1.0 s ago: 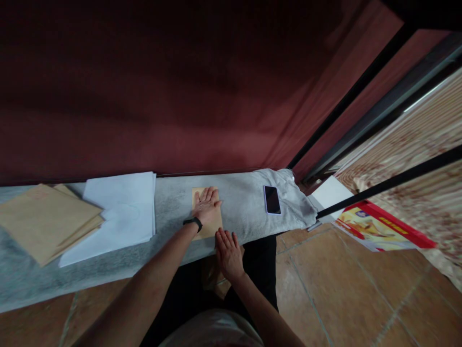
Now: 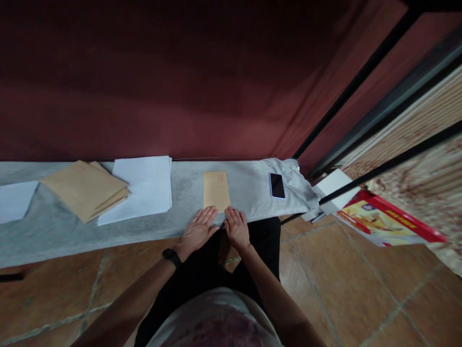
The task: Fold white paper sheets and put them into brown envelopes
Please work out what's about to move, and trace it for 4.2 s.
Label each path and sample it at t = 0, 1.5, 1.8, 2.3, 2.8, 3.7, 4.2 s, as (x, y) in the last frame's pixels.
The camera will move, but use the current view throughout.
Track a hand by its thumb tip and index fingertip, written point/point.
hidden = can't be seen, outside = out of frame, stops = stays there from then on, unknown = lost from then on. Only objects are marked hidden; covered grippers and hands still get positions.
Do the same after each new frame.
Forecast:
left hand: (218, 228)/(218, 212) (216, 228)/(218, 214) (216, 229)/(218, 214) (215, 226)/(218, 213) (212, 223)/(217, 212) (228, 180)/(223, 172) (228, 184)/(227, 177)
right hand: (227, 222)/(226, 210) (218, 188)/(222, 176) (218, 181)/(221, 172) (222, 190)/(225, 182) (216, 221)/(219, 208) stops

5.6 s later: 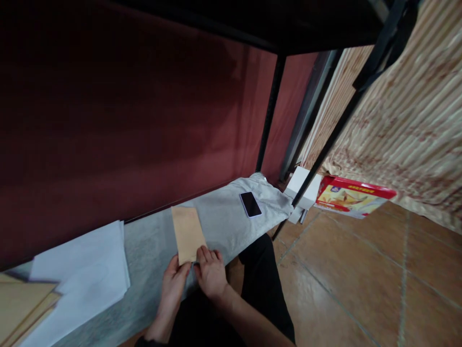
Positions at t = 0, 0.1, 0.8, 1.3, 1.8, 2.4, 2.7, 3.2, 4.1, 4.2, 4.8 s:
left hand: (191, 261)/(190, 255) (194, 259)/(192, 254) (197, 255)/(197, 260) (192, 261)/(191, 265) (193, 261)/(189, 267) (188, 260)/(183, 261) (200, 245)/(199, 233) (201, 227)/(200, 218) (206, 280)/(205, 260) (207, 281)/(204, 261) (211, 281)/(204, 261)
right hand: (195, 266)/(198, 250) (200, 260)/(199, 249) (202, 254)/(203, 267) (210, 261)/(205, 249) (202, 266)/(198, 254) (204, 264)/(197, 257) (201, 274)/(197, 258) (203, 271)/(198, 256) (204, 268)/(203, 253) (204, 267)/(202, 253) (206, 263)/(204, 253)

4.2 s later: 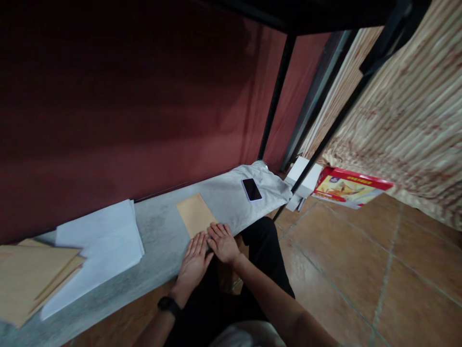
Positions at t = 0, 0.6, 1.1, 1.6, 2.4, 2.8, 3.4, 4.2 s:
small brown envelope: (197, 217) (197, 217) (197, 217) (197, 217) (197, 217) (197, 214) (200, 206) (200, 206)
left hand: (211, 253)/(208, 237) (214, 253)/(208, 236) (215, 252)/(208, 237) (213, 250)/(209, 236) (202, 243)/(209, 235) (204, 237)/(209, 231) (187, 216)/(188, 217) (205, 221)/(204, 223)
right hand: (208, 241)/(207, 229) (210, 238)/(208, 230) (201, 221)/(199, 212) (201, 218)/(201, 208) (219, 234)/(210, 230) (216, 228)/(210, 230) (217, 208)/(212, 213) (206, 235)/(199, 218)

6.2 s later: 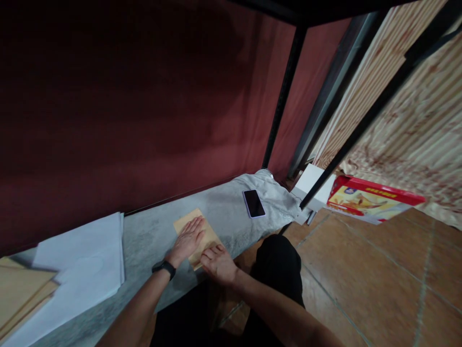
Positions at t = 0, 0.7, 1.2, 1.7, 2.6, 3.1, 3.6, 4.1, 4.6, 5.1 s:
small brown envelope: (198, 238) (197, 220) (188, 230) (194, 231) stops
left hand: (202, 233)/(203, 221) (171, 256)/(169, 245) (187, 243)/(181, 246) (188, 235)/(179, 224) (200, 236)/(200, 224) (203, 261)/(202, 242) (199, 261)/(203, 247) (202, 263)/(206, 250) (210, 269)/(209, 249) (212, 274)/(212, 249)
right hand: (201, 267)/(202, 264) (214, 240)/(208, 238) (213, 235)/(214, 234) (217, 244)/(214, 238) (200, 257)/(205, 239) (209, 248)/(210, 234) (210, 253)/(212, 240) (204, 247)/(204, 238) (204, 246)/(203, 240) (193, 236)/(189, 228)

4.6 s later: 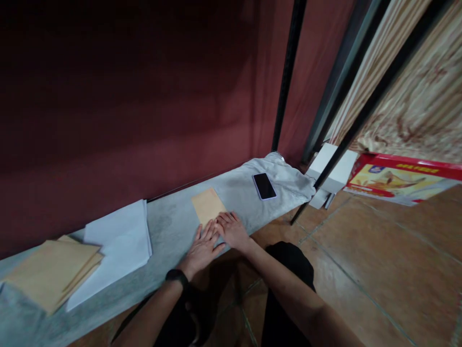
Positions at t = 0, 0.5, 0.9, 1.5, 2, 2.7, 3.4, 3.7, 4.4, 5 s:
small brown envelope: (210, 210) (210, 210) (210, 210) (210, 210) (208, 209) (183, 201) (201, 213) stops
left hand: (223, 246)/(222, 229) (226, 250)/(224, 229) (224, 253)/(223, 231) (220, 246)/(221, 231) (212, 238)/(219, 229) (188, 220)/(188, 221) (218, 238)/(220, 228) (228, 246)/(223, 227) stops
right hand: (216, 225)/(215, 220) (206, 218)/(202, 211) (203, 206)/(204, 195) (222, 231)/(220, 217) (231, 219)/(228, 217) (209, 206)/(209, 211) (218, 226)/(214, 224) (215, 216)/(212, 212) (202, 208)/(206, 197) (210, 219)/(207, 206)

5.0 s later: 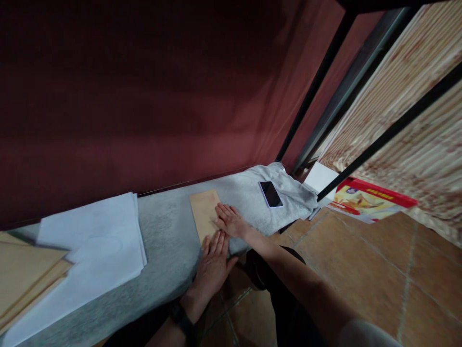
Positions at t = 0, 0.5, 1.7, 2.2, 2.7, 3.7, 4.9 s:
small brown envelope: (207, 217) (207, 217) (227, 200) (236, 197) (249, 197) stops
left hand: (234, 257)/(230, 235) (220, 251)/(213, 234) (231, 225)/(224, 220) (237, 221)/(231, 216) (233, 230)/(228, 228) (235, 239)/(233, 237) unknown
right hand: (216, 222)/(213, 208) (229, 249)/(226, 231) (228, 216)/(226, 224) (239, 214)/(239, 220) (253, 208)/(254, 212) (255, 219)/(252, 220) (246, 222)/(243, 212)

